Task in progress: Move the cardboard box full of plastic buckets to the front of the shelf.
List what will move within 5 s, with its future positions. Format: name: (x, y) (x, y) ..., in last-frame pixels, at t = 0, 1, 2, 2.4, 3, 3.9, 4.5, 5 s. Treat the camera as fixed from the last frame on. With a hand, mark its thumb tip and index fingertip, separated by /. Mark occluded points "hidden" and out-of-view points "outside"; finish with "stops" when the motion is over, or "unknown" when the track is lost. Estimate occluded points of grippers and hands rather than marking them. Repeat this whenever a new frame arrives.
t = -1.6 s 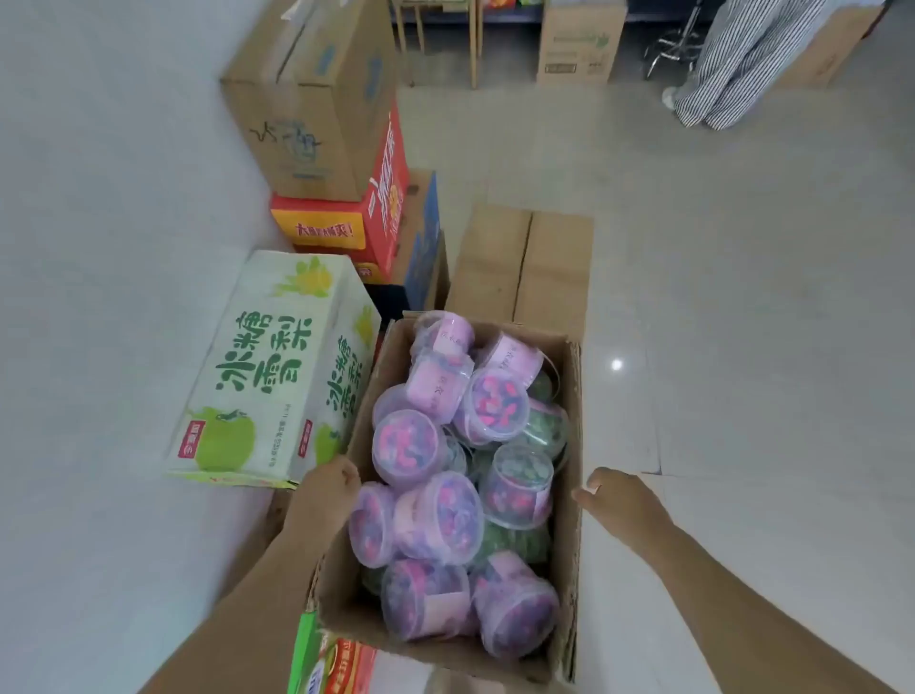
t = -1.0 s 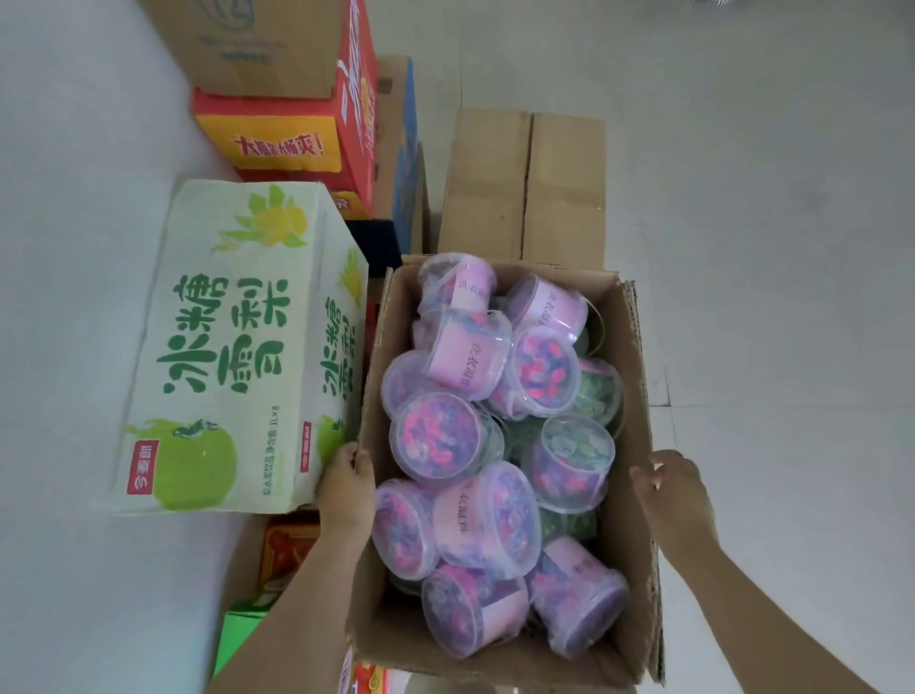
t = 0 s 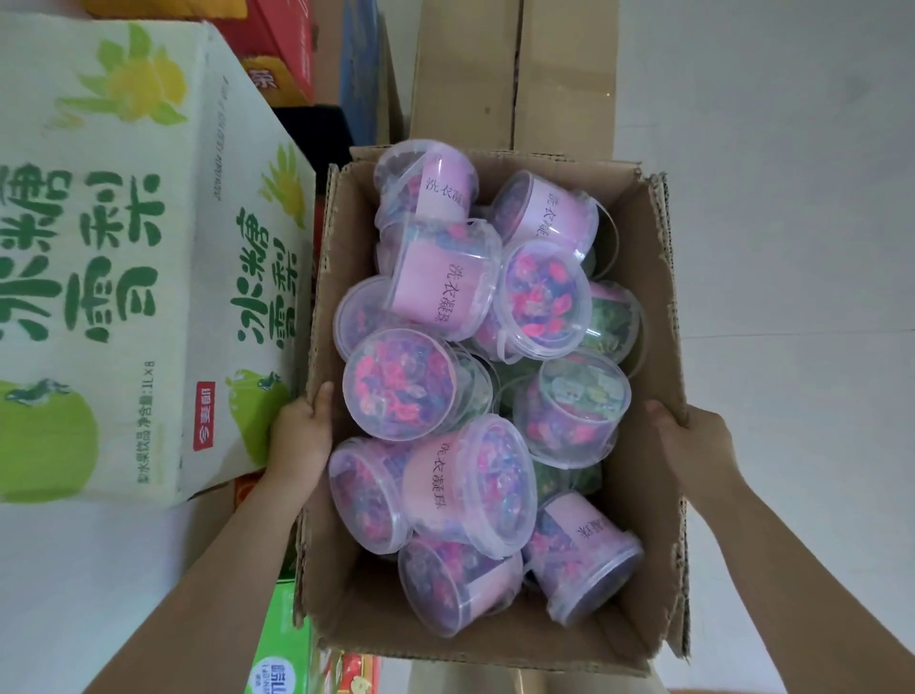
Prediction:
open cardboard box: (493, 408) (753, 476) outside outside outside outside outside outside
left hand: (325, 380)/(332, 421) (472, 378)/(466, 447) outside outside outside outside outside outside
right hand: (651, 403)/(661, 442) outside outside outside outside outside outside outside

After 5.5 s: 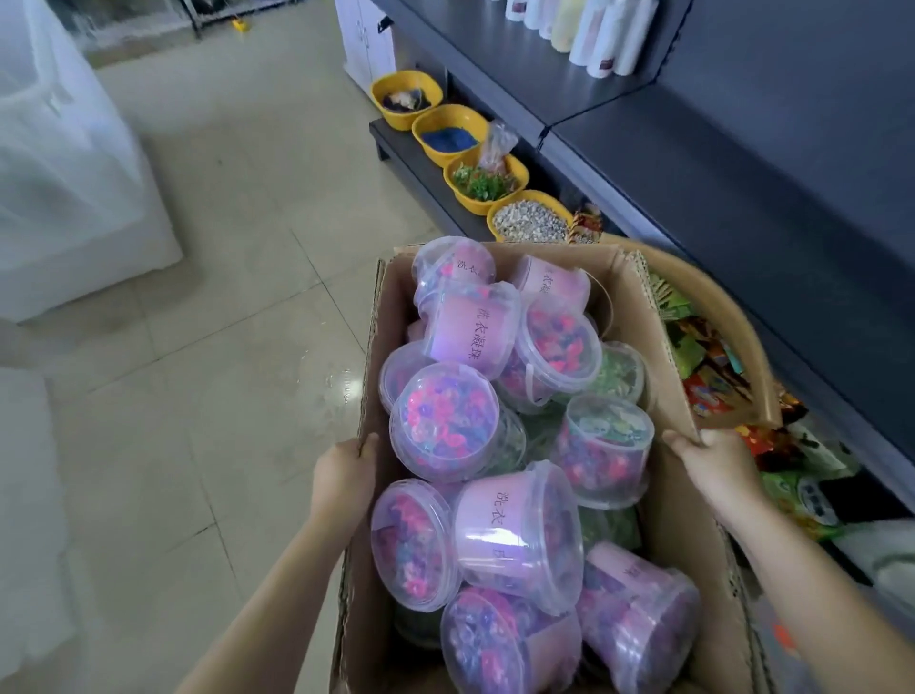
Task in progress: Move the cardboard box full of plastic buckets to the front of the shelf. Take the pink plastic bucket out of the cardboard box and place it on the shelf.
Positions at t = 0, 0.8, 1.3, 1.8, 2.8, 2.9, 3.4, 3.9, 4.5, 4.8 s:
open cardboard box: (532, 486) (578, 368) (570, 380) (581, 380) (572, 355) stops
pink plastic bucket: (518, 535) (518, 535) (518, 535) (518, 535) (604, 387) (607, 394) (609, 410) (621, 424) (624, 419) (624, 411)
pink plastic bucket: (603, 449) (603, 449) (603, 449) (603, 449) (603, 449) (603, 449) (603, 449) (632, 337) (616, 356) (621, 349)
left hand: (367, 432)/(366, 472) (470, 406)/(486, 431) (482, 417)/(497, 437) (488, 415)/(497, 421) (486, 280)/(490, 286) (495, 286)/(497, 290) (543, 280)/(542, 287) (646, 309)/(631, 318) (620, 367)/(639, 347) (630, 357)/(637, 341)
right hand: (664, 433)/(686, 465) (640, 318)/(663, 334) (634, 331)/(645, 340) (657, 339)/(668, 349) (621, 389)/(613, 407) (614, 400)/(603, 415) (593, 382)/(611, 429) (612, 406)/(633, 456) (618, 392)/(642, 452) (622, 383)/(641, 447)

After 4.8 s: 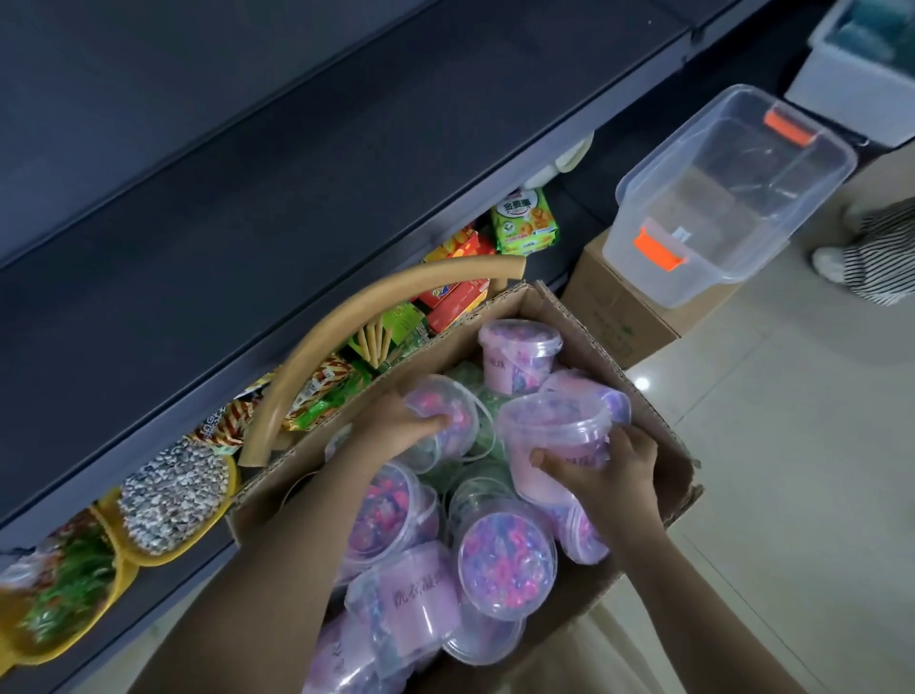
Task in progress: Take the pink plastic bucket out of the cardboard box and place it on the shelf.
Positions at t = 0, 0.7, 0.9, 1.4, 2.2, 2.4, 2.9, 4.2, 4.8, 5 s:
pink plastic bucket: (556, 445) (466, 368) (379, 377) hidden hidden hidden hidden hidden hidden hidden
pink plastic bucket: (436, 422) (84, 444) outside hidden hidden hidden hidden hidden hidden hidden
left hand: (456, 418)/(416, 393) outside unknown
right hand: (529, 456)/(590, 418) (377, 541)/(459, 377) unknown

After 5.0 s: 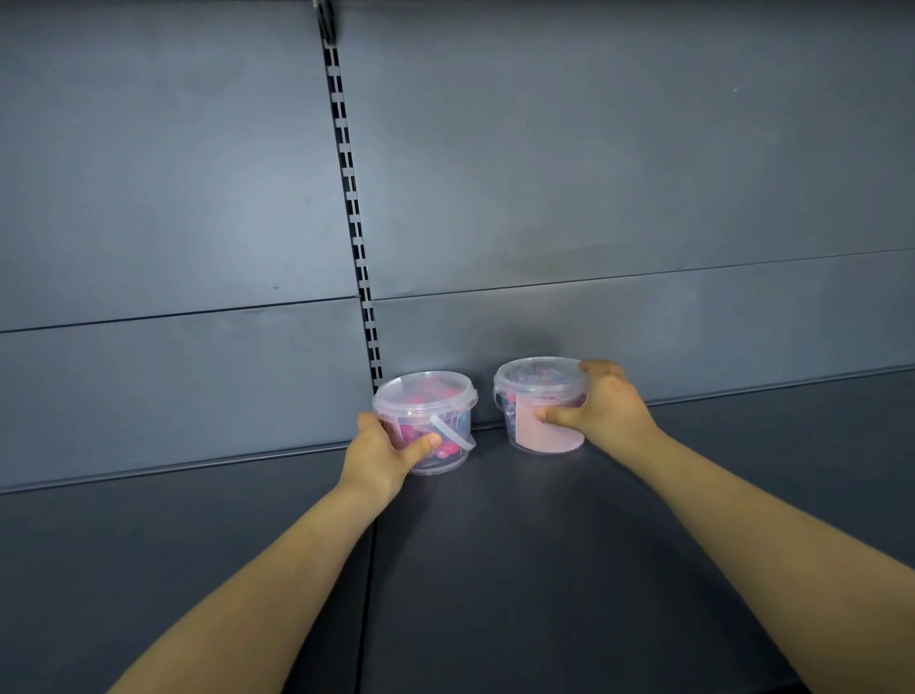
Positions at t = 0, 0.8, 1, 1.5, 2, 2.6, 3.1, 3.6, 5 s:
left hand: (432, 433)/(389, 421) (414, 434)/(398, 399) (491, 459)/(430, 398) unknown
right hand: (537, 415)/(576, 365) (655, 438)/(647, 380) outside/(854, 374) unknown

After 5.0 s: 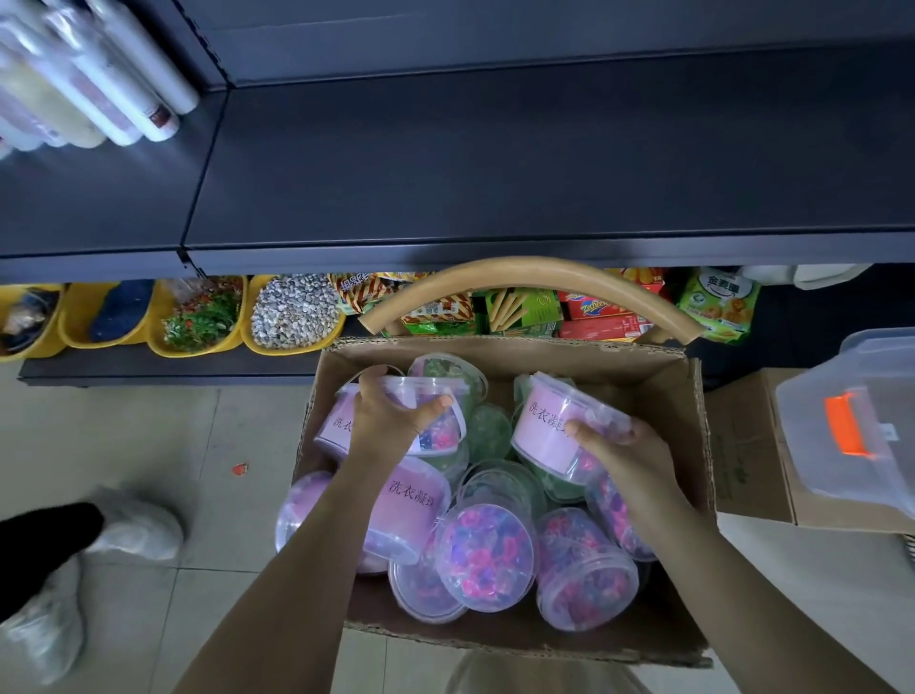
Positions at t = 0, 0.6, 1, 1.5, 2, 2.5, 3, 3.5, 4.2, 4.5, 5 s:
pink plastic bucket: (419, 415) (361, 315) hidden hidden hidden outside outside outside outside stops
pink plastic bucket: (569, 428) (697, 271) hidden hidden hidden hidden outside outside outside stops
left hand: (447, 395)/(392, 368) (356, 265)/(234, 223) unknown
right hand: (561, 425)/(584, 416) (708, 282)/(707, 226) unknown

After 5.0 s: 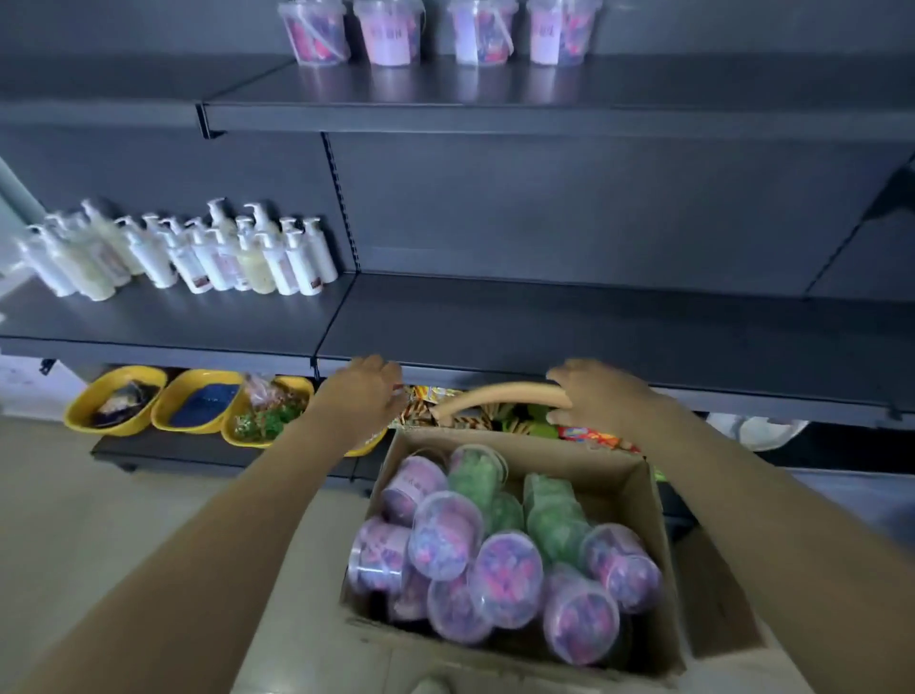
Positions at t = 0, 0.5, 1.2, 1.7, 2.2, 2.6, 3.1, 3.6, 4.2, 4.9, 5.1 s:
pink plastic bucket: (445, 534) (445, 534) (448, 529) (450, 524) (449, 544) (454, 516) (608, 420) (816, 135) outside outside outside
pink plastic bucket: (506, 578) (506, 578) (506, 598) (545, 559) (520, 565) (541, 557) (763, 451) outside (782, 14) outside (663, 17)
left hand: (403, 389)/(393, 373) (415, 494)/(401, 499) (471, 508)/(434, 532) (462, 509)/(430, 521) (462, 530)/(441, 548) (452, 511)/(442, 510) (595, 424)/(576, 410) (762, 112)/(761, 147) outside/(611, 13) outside/(569, 9) outside/(576, 6)
right hand: (545, 411)/(548, 376) (490, 533)/(517, 529) (485, 569)/(545, 572) (524, 559)/(573, 572) (509, 548)/(552, 575) (539, 540)/(568, 564) (761, 463)/(792, 448) outside outside outside (655, 18)/(681, 6)

